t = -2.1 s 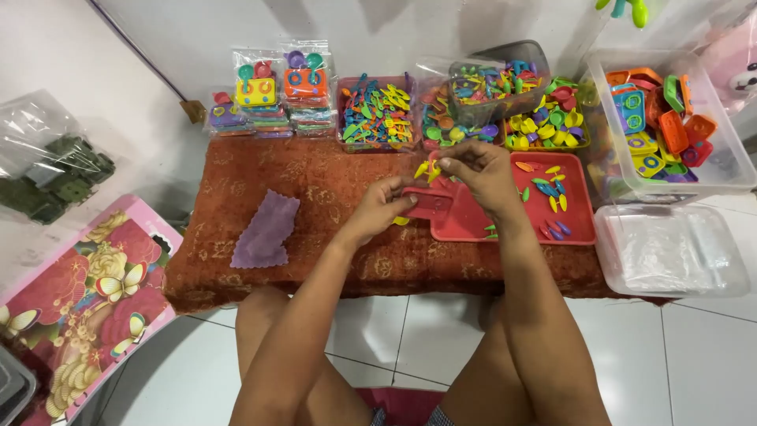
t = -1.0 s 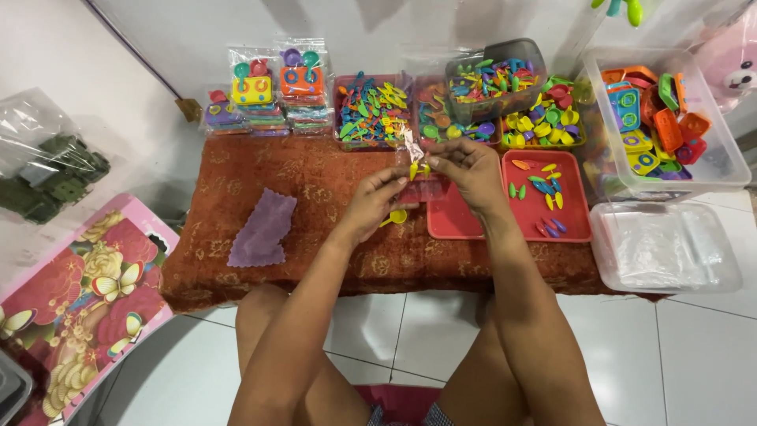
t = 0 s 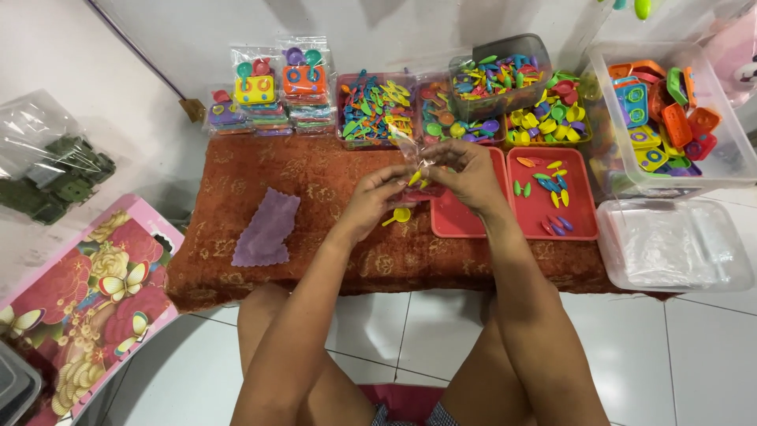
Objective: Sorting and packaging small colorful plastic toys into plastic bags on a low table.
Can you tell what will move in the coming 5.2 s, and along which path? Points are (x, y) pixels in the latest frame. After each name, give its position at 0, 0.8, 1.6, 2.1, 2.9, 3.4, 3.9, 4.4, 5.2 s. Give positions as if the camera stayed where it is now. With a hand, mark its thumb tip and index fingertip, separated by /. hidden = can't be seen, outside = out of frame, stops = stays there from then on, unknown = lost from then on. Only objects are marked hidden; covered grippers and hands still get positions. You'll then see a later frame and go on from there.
clear plastic bag with red toy stove and yellow pieces: (415, 160) (399, 168) (370, 153) (348, 147) (336, 148) (355, 162) (432, 166) (462, 161) (460, 146)
purple toy vegetable pair: hidden hidden (414, 195) (414, 195) (412, 181) (411, 175) (431, 143) (460, 151) (461, 145)
left hand: (403, 182)/(412, 169) (383, 168)/(394, 163) (360, 146)/(373, 152) (344, 142)/(349, 142) (341, 147)/(341, 144) (370, 167)/(368, 146) (442, 181)/(443, 172) (380, 196)/(384, 178) (258, 312)/(265, 309)
right hand: (421, 176)/(426, 154) (414, 176)/(431, 121) unknown

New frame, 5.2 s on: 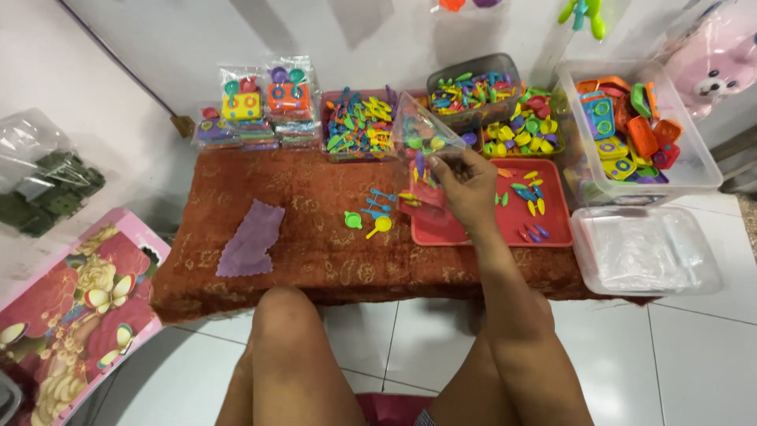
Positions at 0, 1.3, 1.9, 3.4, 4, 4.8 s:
clear plastic bag with red toy stove and yellow pieces: (426, 163) (368, 206) (386, 218) (383, 224) (392, 214) (399, 199)
purple toy vegetable pair: (422, 163) (422, 194) (426, 154) (388, 181) (398, 189) (402, 169)
left hand: (241, 332)/(250, 330) (362, 174)/(372, 164) (394, 197)/(400, 192) (385, 193)/(394, 198) (390, 193)/(399, 190) (389, 186)/(388, 159)
right hand: (433, 159)/(435, 156) (405, 190)/(405, 189) (443, 156)/(447, 146) (397, 204)/(402, 172) (412, 173)/(412, 168) (420, 164)/(420, 159)

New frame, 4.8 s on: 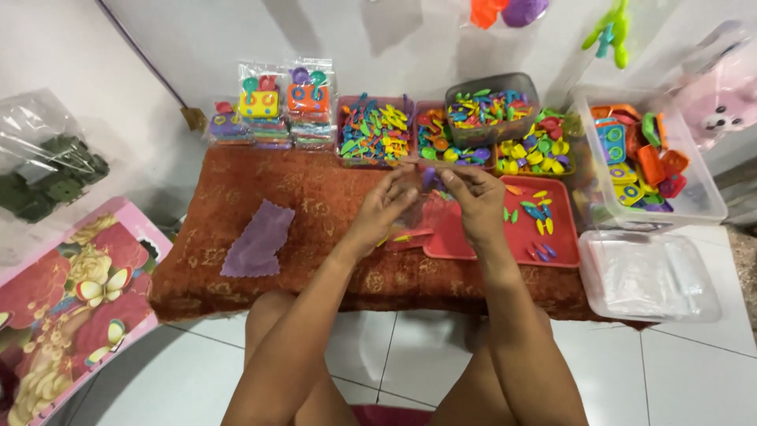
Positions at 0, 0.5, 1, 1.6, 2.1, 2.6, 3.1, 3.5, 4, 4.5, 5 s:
clear plastic bag with red toy stove and yellow pieces: (421, 207) (437, 205) (431, 204) (444, 198) (443, 192) (427, 185) (440, 188) (429, 179) (421, 185) (407, 169) (415, 168)
purple toy vegetable pair: (432, 179) (446, 173) (439, 190) (446, 189) (437, 197) (428, 192) (437, 196) (433, 197) (428, 193) (414, 188) (425, 188)
left hand: (413, 194)/(412, 166) (422, 232)/(425, 218) (421, 237)/(430, 229) (424, 237)/(431, 222) (421, 226)/(427, 215) (412, 215)/(417, 202) (416, 211)/(422, 207) (413, 207)/(415, 208) (413, 199)/(417, 191) (400, 186)/(403, 187) (413, 204)/(417, 187)
right hand: (446, 174)/(445, 169) (465, 163)/(459, 162) (450, 172)/(449, 160) (462, 167)/(460, 155) (447, 173)/(446, 164) (436, 184)/(437, 173) (444, 176)/(443, 168) (431, 189)/(433, 175) (432, 186)/(434, 171) (429, 193)/(431, 177) (436, 182)/(437, 175)

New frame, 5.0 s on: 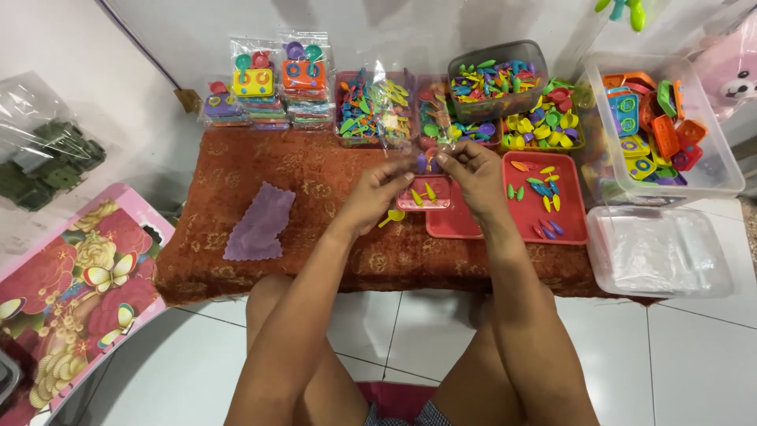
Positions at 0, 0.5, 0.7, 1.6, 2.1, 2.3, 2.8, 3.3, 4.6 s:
clear plastic bag with red toy stove and yellow pieces: (416, 142) (417, 137) (415, 138) (416, 144) (413, 141) (416, 143) (421, 137) (429, 144) (399, 143)
left hand: (414, 181)/(418, 162) (414, 180)/(417, 164) (415, 180)/(417, 165) (416, 180)/(419, 166) (415, 177)/(414, 165) (412, 177)/(414, 166) (413, 178)/(415, 153) (427, 197)/(413, 153) (408, 148)/(408, 147)

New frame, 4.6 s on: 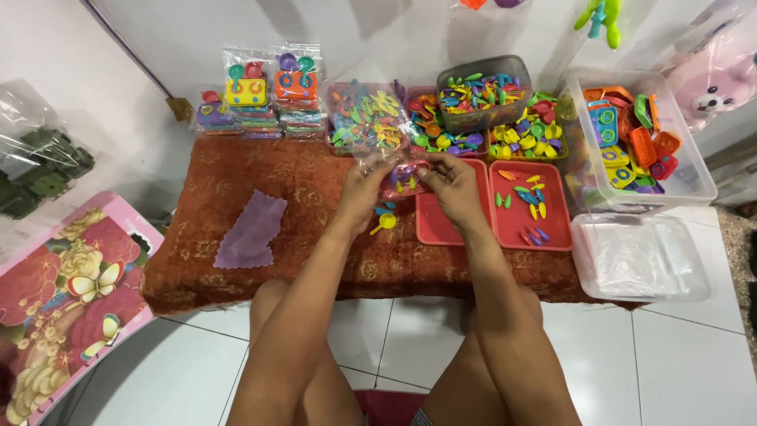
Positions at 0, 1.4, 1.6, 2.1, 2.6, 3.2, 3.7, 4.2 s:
clear plastic bag with red toy stove and yellow pieces: (390, 151) (388, 155) (386, 163) (348, 168) (339, 165) (331, 147) (388, 174) (416, 185)
purple toy vegetable pair: (405, 174) (399, 182) (396, 186) (349, 198) (339, 200) (354, 190) (375, 210) (400, 224)
blue toy utensil set: (384, 208) (384, 208) (384, 208) (384, 208) (382, 198) (394, 188) (442, 173) (445, 171)
left hand: (399, 157)/(398, 155) (393, 178)/(390, 165) (391, 181)/(389, 160) (339, 145)/(350, 134) (324, 142)/(336, 126) (309, 130)/(334, 135) (383, 162)/(397, 156) (420, 174)/(430, 170)
right hand: (417, 173)/(419, 155) (419, 176)/(415, 156) (415, 179)/(412, 161) (389, 216)/(387, 200) (374, 215)/(371, 205) (400, 171)/(402, 171) (449, 155)/(447, 149) (441, 159)/(444, 150)

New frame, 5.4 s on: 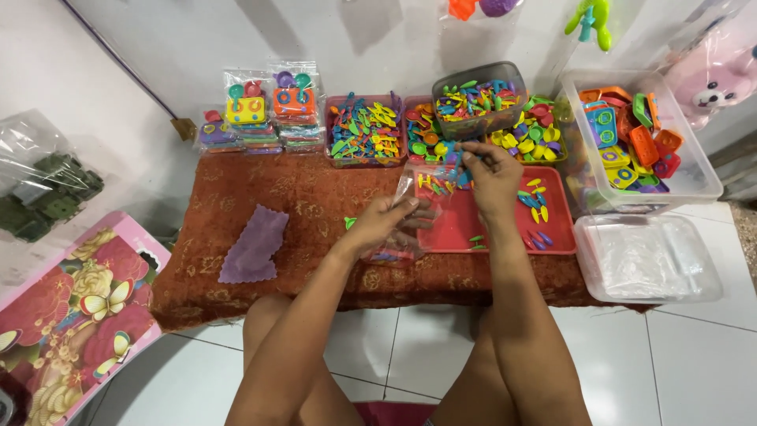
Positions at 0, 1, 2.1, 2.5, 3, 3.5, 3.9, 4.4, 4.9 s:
clear plastic bag with red toy stove and yellow pieces: (412, 215) (417, 220) (413, 218) (411, 219) (409, 217) (408, 212) (410, 215) (411, 210) (407, 199)
purple toy vegetable pair: (383, 256) (398, 264) (390, 258) (392, 258) (390, 255) (392, 254) (394, 253) (395, 248) (399, 238)
blue toy utensil set: (455, 166) (422, 179) (415, 187) (413, 190) (414, 194) (412, 185) (412, 198) (415, 195) (406, 187)
left hand: (414, 201)/(426, 204) (417, 199)/(428, 207) (421, 206)/(426, 207) (417, 203)/(424, 206) (415, 206)/(422, 201) (413, 200)/(418, 191) (411, 200)/(417, 196) (414, 204)/(418, 194) (411, 201)/(411, 191)
right hand: (465, 154)/(468, 143) (438, 167)/(434, 157) (430, 178)/(428, 168) (425, 182)/(426, 169) (426, 176)/(425, 167) (431, 172)/(430, 171) (428, 176)/(428, 178) (428, 175)/(429, 172) (419, 182)/(420, 171)

